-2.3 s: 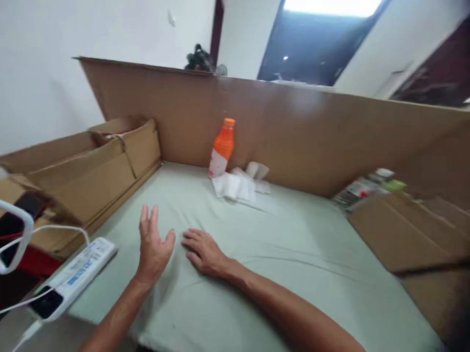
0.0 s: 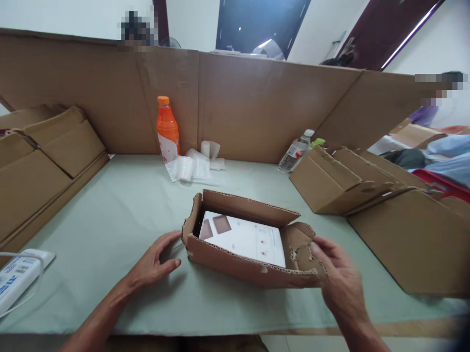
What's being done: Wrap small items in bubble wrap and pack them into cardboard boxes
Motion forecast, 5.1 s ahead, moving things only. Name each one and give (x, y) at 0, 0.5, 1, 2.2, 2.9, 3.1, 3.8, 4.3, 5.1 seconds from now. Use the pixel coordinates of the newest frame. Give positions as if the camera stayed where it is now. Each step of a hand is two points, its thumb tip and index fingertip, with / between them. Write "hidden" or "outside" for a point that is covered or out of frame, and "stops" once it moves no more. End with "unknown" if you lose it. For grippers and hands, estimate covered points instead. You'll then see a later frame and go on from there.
cardboard box holding a white carton: (246, 244) (216, 236) (181, 231) (183, 210) (163, 193) (165, 194) (158, 197) stops
bubble wrap sheet: (184, 169) (184, 169) (184, 169) (184, 169) (184, 169) (188, 163) (244, 219) (239, 223) (230, 273)
left hand: (179, 258)/(183, 234) (179, 254)/(178, 238) (165, 253)/(167, 240) (162, 233)/(156, 222) (148, 222)/(142, 216) (149, 223)/(142, 216) (147, 224)/(138, 220) (147, 224)/(139, 218) (200, 310)/(224, 278)
right hand: (307, 244)/(305, 236) (253, 268)/(244, 257) (242, 260)/(234, 238) (227, 227)/(217, 226) (189, 159)/(188, 154) (187, 156)/(187, 157) (254, 235)/(253, 231) (227, 258)/(228, 234) (231, 283)/(221, 285)

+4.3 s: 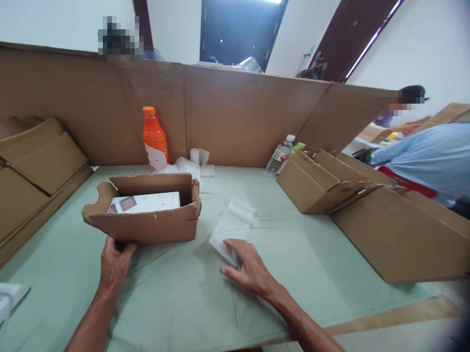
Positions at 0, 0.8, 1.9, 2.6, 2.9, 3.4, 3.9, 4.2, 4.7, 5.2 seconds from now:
bubble wrap sheet: (232, 230) (227, 284) (229, 254) (229, 256) (230, 256) (229, 254) (226, 260) stops
left hand: (137, 239)/(128, 234) (197, 329)/(220, 291) (210, 279)/(215, 259) (209, 274)/(214, 256) (209, 275)/(215, 256) (209, 280)/(214, 258) (214, 294)/(220, 283) (214, 281)/(219, 273) (217, 297)/(225, 283) (215, 288)/(219, 278)
right hand: (222, 269)/(222, 243) (227, 296)/(217, 299) (231, 302)/(224, 285) (240, 282)/(238, 261) (239, 275)/(237, 265) (235, 296)/(224, 293) (237, 290)/(229, 288) (239, 295)/(233, 285) (238, 290)/(231, 285) (239, 290)/(234, 283)

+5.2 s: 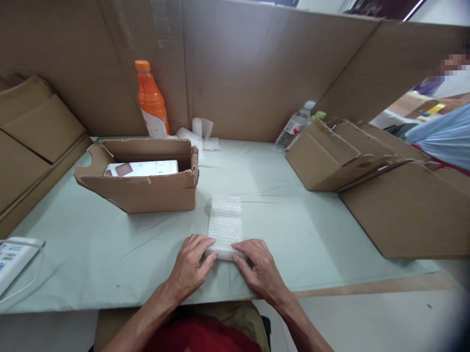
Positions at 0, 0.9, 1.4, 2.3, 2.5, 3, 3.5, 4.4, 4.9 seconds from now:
bubble wrap sheet: (225, 228) (225, 235) (224, 235) (225, 236) (223, 240) (221, 241) (220, 241) (219, 240) (215, 235)
left hand: (213, 251)/(218, 243) (215, 251)/(219, 246) (215, 251)/(219, 252) (216, 258)/(221, 253) (213, 262)/(219, 257) (212, 263)/(218, 258) (212, 262)/(217, 256) (211, 261)/(215, 253) (208, 257)/(214, 251)
right hand: (236, 254)/(232, 248) (230, 257)/(225, 245) (234, 252)/(227, 235) (233, 256)/(227, 248) (231, 259)/(225, 251) (228, 260)/(221, 251) (228, 258)/(221, 249) (226, 253)/(220, 245) (222, 250)/(217, 242)

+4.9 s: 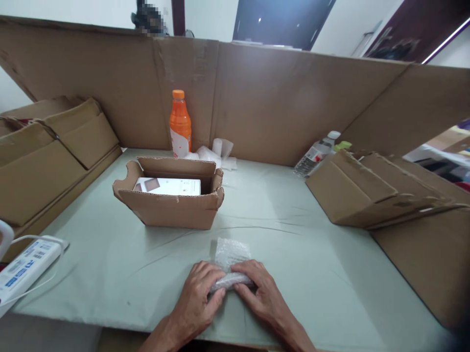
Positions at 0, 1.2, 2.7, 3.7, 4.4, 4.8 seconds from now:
cardboard box holding a white carton: (171, 195) (171, 195) (171, 195) (202, 197) (151, 212) (154, 201)
bubble wrap sheet: (231, 264) (227, 267) (201, 186) (162, 224) stops
left hand: (222, 288)/(228, 282) (214, 267)/(219, 247) (162, 214)/(167, 202) (166, 225)/(158, 206) (123, 223)/(103, 207) (122, 251)/(121, 235)
right hand: (237, 283)/(232, 272) (239, 268)/(240, 269) (206, 186)/(197, 185) (233, 213)/(235, 215) (176, 294)/(173, 253) (193, 247)/(190, 228)

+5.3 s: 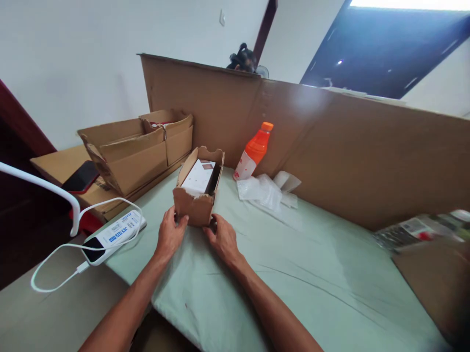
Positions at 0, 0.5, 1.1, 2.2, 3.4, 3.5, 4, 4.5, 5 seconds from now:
cardboard box holding a white carton: (200, 186) (197, 157) (189, 155) stops
cardboard box holding red snack packets: (439, 279) (439, 279) (439, 279) outside (245, 231) (232, 223) (226, 219) (231, 218) (231, 218)
long bubble wrap sheet: (278, 214) (278, 214) (278, 214) (278, 214) (278, 214) (278, 214) (283, 218) (322, 285) (291, 325)
left hand: (186, 216)/(182, 207) (192, 206)/(184, 191) (193, 211)/(191, 195) outside (232, 246)/(220, 237) (223, 240)/(211, 232) (220, 238)/(210, 233) (223, 238)/(211, 229) (219, 240)/(205, 225)
right hand: (206, 229)/(210, 216) (192, 184)/(205, 177) (194, 210)/(196, 199) outside (302, 278)/(287, 257) (283, 265)/(273, 246) (301, 227)/(296, 226) (351, 330)/(342, 324) (313, 305)/(305, 300)

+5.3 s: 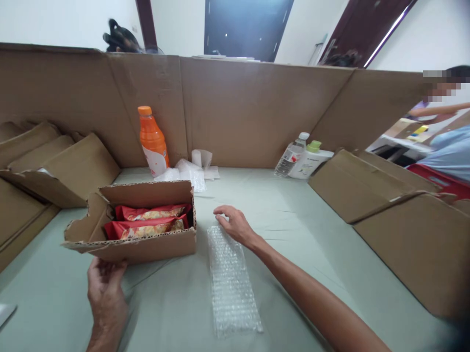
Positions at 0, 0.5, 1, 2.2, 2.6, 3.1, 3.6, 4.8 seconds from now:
bubble wrap sheet: (170, 176) (173, 174) (170, 164) (254, 229) (245, 237) (248, 263) (236, 257) (233, 255)
right hand: (218, 216)/(212, 216) (186, 180)/(178, 173) (182, 162)/(179, 162) (260, 226)/(261, 220) (258, 231)/(256, 231) (260, 237)/(253, 239) (235, 208)/(232, 206) (247, 274)/(234, 264)

